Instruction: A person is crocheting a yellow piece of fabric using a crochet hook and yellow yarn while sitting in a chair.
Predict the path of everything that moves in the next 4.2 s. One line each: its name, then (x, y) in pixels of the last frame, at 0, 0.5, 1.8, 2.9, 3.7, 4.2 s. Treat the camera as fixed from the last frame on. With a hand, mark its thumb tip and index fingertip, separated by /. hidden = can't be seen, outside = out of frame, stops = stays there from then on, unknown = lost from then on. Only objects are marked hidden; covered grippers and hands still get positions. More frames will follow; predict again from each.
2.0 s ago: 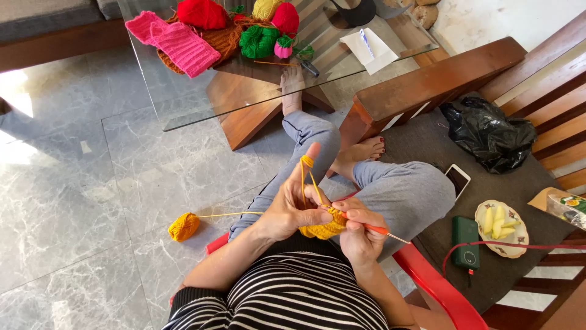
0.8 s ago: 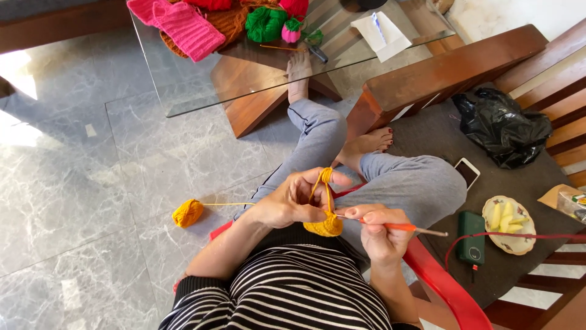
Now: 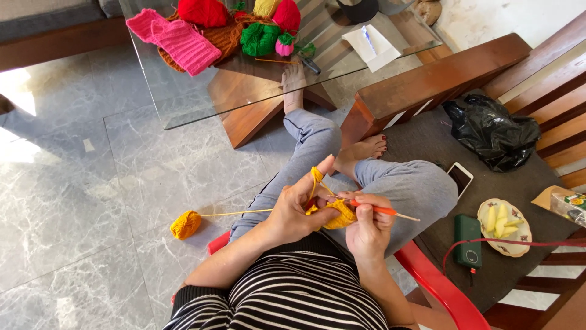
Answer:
orange-handled crochet hook: (377, 210) (351, 237) (375, 206) (377, 204) (372, 227) (369, 236)
yellow crocheted fabric piece: (335, 215) (329, 219) (335, 219) (339, 217) (328, 224) (329, 227)
left hand: (339, 215)/(330, 160) (339, 210)/(330, 161) (341, 216)/(334, 166) (342, 216)/(328, 159) (344, 225)/(322, 150) (342, 229)/(324, 154)
right hand: (366, 205)/(359, 202) (331, 210)/(335, 208) (365, 202)/(359, 196) (366, 202)/(361, 197) (349, 218)/(346, 211) (346, 225)/(342, 216)

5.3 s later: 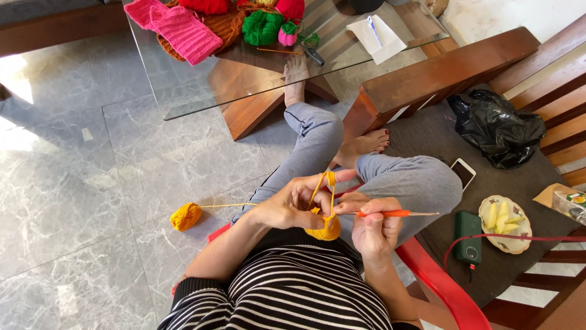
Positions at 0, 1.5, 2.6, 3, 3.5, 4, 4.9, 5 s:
orange-handled crochet hook: (388, 214) (383, 217) (367, 222) (362, 226) (359, 226) (373, 210) (385, 211) (383, 210)
yellow crocheted fabric piece: (324, 227) (337, 203) (323, 210) (320, 209) (326, 219) (315, 221) stops
left hand: (326, 225)/(349, 173) (354, 224)/(342, 161) (341, 196)/(336, 165) (334, 192)/(324, 157) (338, 200)/(326, 158) (330, 200)/(326, 158) (332, 203)/(337, 178) (337, 207)/(339, 176)
right hand: (380, 217)/(367, 213) (372, 212)/(366, 204) (346, 209)/(347, 201) (343, 213)/(345, 204) (340, 209)/(343, 204) (361, 208)/(355, 201) (374, 211)/(365, 206) (371, 208)/(364, 202)

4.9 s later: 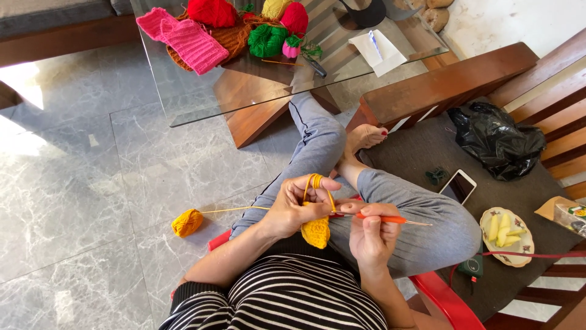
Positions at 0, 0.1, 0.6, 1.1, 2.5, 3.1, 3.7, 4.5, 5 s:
orange-handled crochet hook: (385, 218) (383, 216) (381, 204) (377, 222) (380, 219) (364, 237) (348, 243) (368, 226) (327, 176)
yellow crocheted fabric piece: (316, 230) (320, 229) (329, 223) (326, 233) (313, 223) (320, 217) (321, 220) (304, 220) (294, 212)
left hand: (333, 210)/(338, 185) (337, 213)/(340, 183) (344, 206)/(347, 167) (344, 225)/(350, 186) (328, 218)/(337, 211) (329, 209)/(337, 206) (341, 205)/(339, 175) (322, 203)/(330, 183) (310, 192)/(295, 140)
right hand: (374, 217)/(365, 213) (371, 214)/(364, 209) (369, 201)/(364, 197) (362, 218)/(360, 214) (361, 219)/(355, 216) (337, 218)/(340, 214) (330, 223)/(336, 218) (351, 222)/(353, 214) (307, 180)/(305, 176)

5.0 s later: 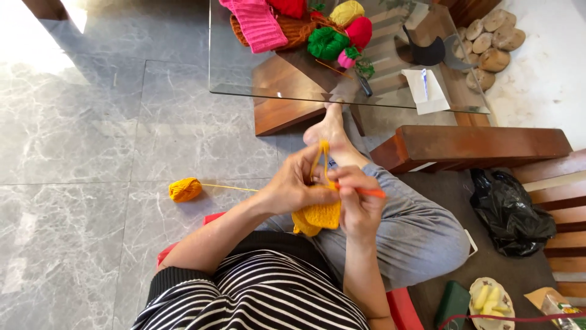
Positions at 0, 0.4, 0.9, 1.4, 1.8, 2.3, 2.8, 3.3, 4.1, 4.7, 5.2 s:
orange-handled crochet hook: (364, 192) (362, 163) (351, 199) (370, 196) (381, 205) (381, 200) (373, 197) (362, 207) (379, 213) (379, 220) (369, 233)
yellow crocheted fabric piece: (318, 215) (312, 189) (302, 207) (301, 221) (296, 224) (293, 226) (320, 206) (309, 216) (291, 225) (294, 221) (289, 223)
left hand: (341, 201)/(342, 147) (333, 172)/(318, 117) (330, 183)/(313, 112) (327, 216)/(337, 134) (322, 212)/(348, 153) (316, 215)/(351, 168) (341, 187)/(334, 129) (336, 194)/(324, 122) (316, 208)/(347, 160) (325, 205)/(341, 161) (310, 207)/(342, 176)
right hand: (343, 189)/(342, 184) (345, 160)/(343, 159) (331, 181)/(333, 174) (363, 197)/(355, 190) (369, 207)/(362, 201) (369, 206)/(360, 201) (358, 189)/(355, 184) (341, 196)/(342, 190) (363, 211)/(358, 204) (357, 216)/(355, 207) (339, 227)/(336, 220)

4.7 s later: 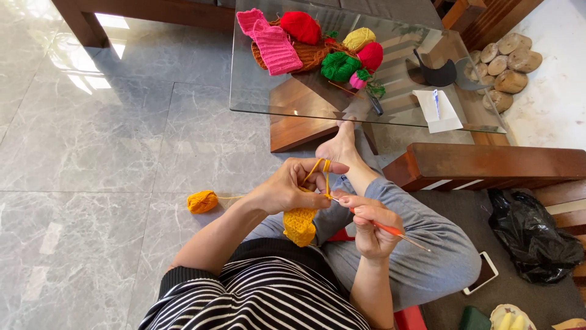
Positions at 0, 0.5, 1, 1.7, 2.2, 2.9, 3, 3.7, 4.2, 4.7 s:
orange-handled crochet hook: (382, 226) (371, 237) (370, 238) (375, 229) (380, 228) (384, 183) (382, 182) (370, 187) (385, 184) (396, 198)
yellow crocheted fabric piece: (300, 225) (296, 227) (298, 231) (300, 226) (299, 229) (330, 204) (327, 200) (316, 212) (321, 209) (318, 206)
left hand: (330, 210)/(346, 170) (316, 213)/(348, 184) (316, 216)/(349, 191) (322, 211)/(343, 181) (316, 217)/(343, 193) (343, 203)/(351, 163) (340, 195)/(347, 160) (342, 183)/(344, 164) (342, 185)/(343, 182) (339, 179)/(340, 180)
right hand: (361, 221)/(359, 213) (343, 230)/(340, 223) (342, 231)/(336, 226) (346, 222)/(342, 218) (352, 226)/(347, 221) (377, 182)/(372, 179) (377, 179)/(373, 175) (365, 184)/(360, 182) (382, 180)/(375, 178) (388, 190)/(383, 186)

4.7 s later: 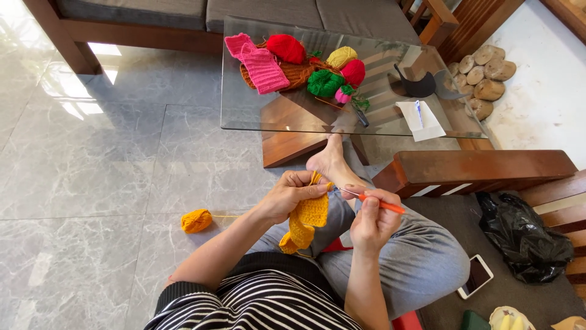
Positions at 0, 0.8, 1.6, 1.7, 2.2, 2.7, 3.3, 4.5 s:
orange-handled crochet hook: (381, 204) (373, 203) (372, 204) (372, 202) (356, 199) (355, 201) (359, 193) (368, 202)
left hand: (327, 189)/(328, 190) (326, 192)/(327, 195) (329, 196)/(325, 201) (328, 194)/(324, 201) (332, 198)/(328, 193) (337, 203)/(333, 165) (331, 203)/(333, 162) (324, 213)/(334, 186)
right hand: (373, 197)/(369, 194) (362, 196)/(357, 195) (360, 198)/(354, 198) (361, 197)/(355, 196) (348, 194)/(346, 190) (345, 195)/(344, 190) (361, 192)/(355, 188) (359, 201)/(354, 200)

